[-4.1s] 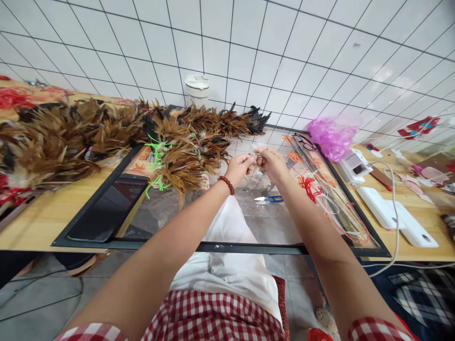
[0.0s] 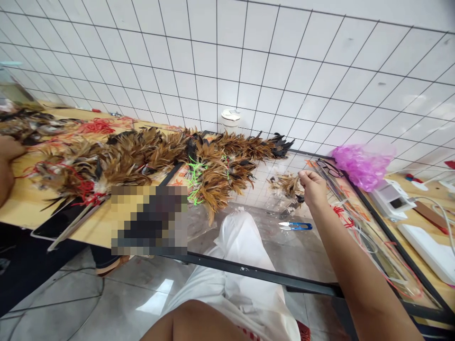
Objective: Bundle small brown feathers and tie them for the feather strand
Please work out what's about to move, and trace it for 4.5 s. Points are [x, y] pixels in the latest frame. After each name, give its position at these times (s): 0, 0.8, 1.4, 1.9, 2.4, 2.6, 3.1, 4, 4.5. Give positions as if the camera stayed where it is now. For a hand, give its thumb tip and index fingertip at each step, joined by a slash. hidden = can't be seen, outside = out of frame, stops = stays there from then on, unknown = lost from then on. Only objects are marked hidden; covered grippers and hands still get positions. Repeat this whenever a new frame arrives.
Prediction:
small bundle of brown feathers: [299, 182] [292, 184] [287, 186] [267, 183] [266, 183] [266, 184] [260, 182] [257, 188] [264, 189]
right hand: [300, 172]/[300, 175] [297, 174]/[297, 176] [290, 172]/[288, 175] [289, 185]/[291, 188] unknown

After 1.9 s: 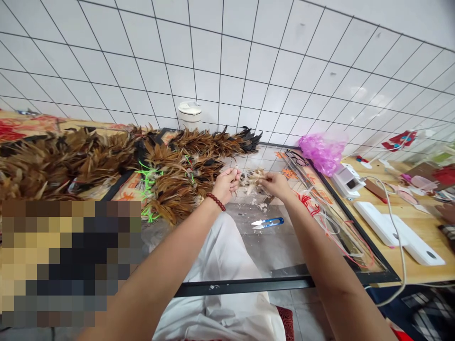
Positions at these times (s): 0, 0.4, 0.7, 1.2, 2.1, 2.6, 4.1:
small bundle of brown feathers: [235, 184] [234, 183] [234, 185] [228, 183] [224, 191] [232, 192] [225, 188]
left hand: [240, 169]/[239, 173] [240, 169]/[239, 174] [240, 169]/[239, 174] [229, 168]/[228, 171] [230, 177]/[230, 182] [236, 181]/[236, 182] [230, 174]/[229, 180]

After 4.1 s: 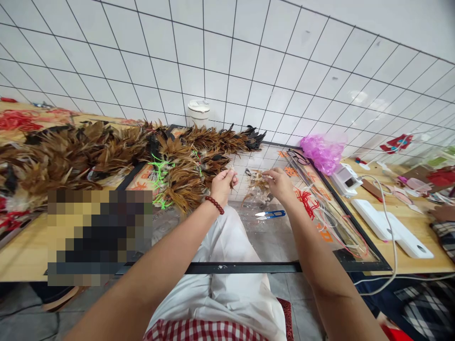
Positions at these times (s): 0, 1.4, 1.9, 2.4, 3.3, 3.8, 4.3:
small bundle of brown feathers: [232, 181] [238, 186] [244, 189] [246, 189] [242, 185] [249, 187] [246, 188]
left hand: [236, 168]/[235, 173] [243, 178]/[244, 184] [248, 183]/[248, 189] [250, 184]/[247, 193] [246, 179]/[247, 185] [254, 181]/[251, 188] [253, 180]/[250, 188]
right hand: [269, 178]/[262, 174] [256, 193]/[252, 191] [259, 177]/[255, 174] [253, 175]/[256, 182] [258, 173]/[260, 179] [251, 179]/[252, 182] [253, 178]/[249, 175]

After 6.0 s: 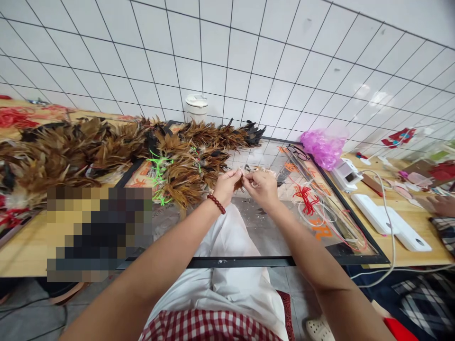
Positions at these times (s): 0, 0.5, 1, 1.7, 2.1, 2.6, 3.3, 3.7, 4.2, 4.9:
left hand: [245, 171]/[245, 173] [239, 166]/[238, 172] [239, 166]/[239, 172] [241, 167]/[240, 172] [233, 163]/[232, 169] [244, 170]/[243, 174] [245, 174]/[244, 180] [250, 174]/[246, 184] [254, 178]/[251, 186] [241, 169]/[240, 176]
right hand: [245, 179]/[245, 181] [264, 172]/[263, 172] [253, 173]/[253, 177] [247, 179]/[247, 181] [242, 190]/[240, 192] [243, 173]/[245, 179] [242, 177]/[247, 172] [248, 173]/[250, 174] [250, 175]/[251, 178] [255, 181]/[251, 181]

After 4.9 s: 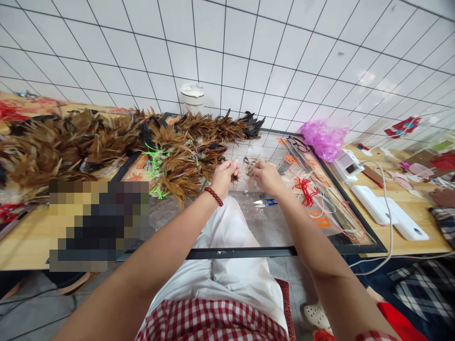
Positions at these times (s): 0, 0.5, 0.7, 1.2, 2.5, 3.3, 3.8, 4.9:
small bundle of brown feathers: [234, 176] [239, 174] [240, 173] [240, 173] [238, 174] [240, 173] [244, 175] [235, 176]
left hand: [239, 161]/[238, 168] [244, 168]/[245, 173] [242, 166]/[243, 172] [242, 166]/[243, 172] [241, 166]/[242, 170] [244, 167]/[243, 175] [250, 169]/[246, 177] [240, 161]/[239, 167]
right hand: [254, 174]/[250, 174] [257, 163]/[253, 160] [254, 161]/[253, 163] [254, 162]/[254, 165] [248, 178]/[244, 180] [248, 168]/[247, 167] [251, 165]/[248, 161] unknown

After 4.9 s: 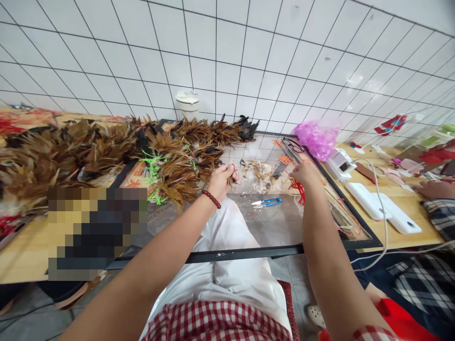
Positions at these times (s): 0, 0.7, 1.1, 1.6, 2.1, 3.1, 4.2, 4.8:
small bundle of brown feathers: [232, 178] [232, 178] [232, 177] [236, 177] [229, 177] [229, 177] [236, 177] [242, 179]
short red string: hidden [302, 185] [304, 185] [271, 182] [232, 207] stops
left hand: [236, 164]/[235, 170] [236, 164]/[236, 169] [236, 164]/[236, 169] [241, 166]/[240, 172] [231, 161]/[232, 166] [231, 162]/[232, 167] [238, 166]/[236, 169] [246, 168]/[246, 173]

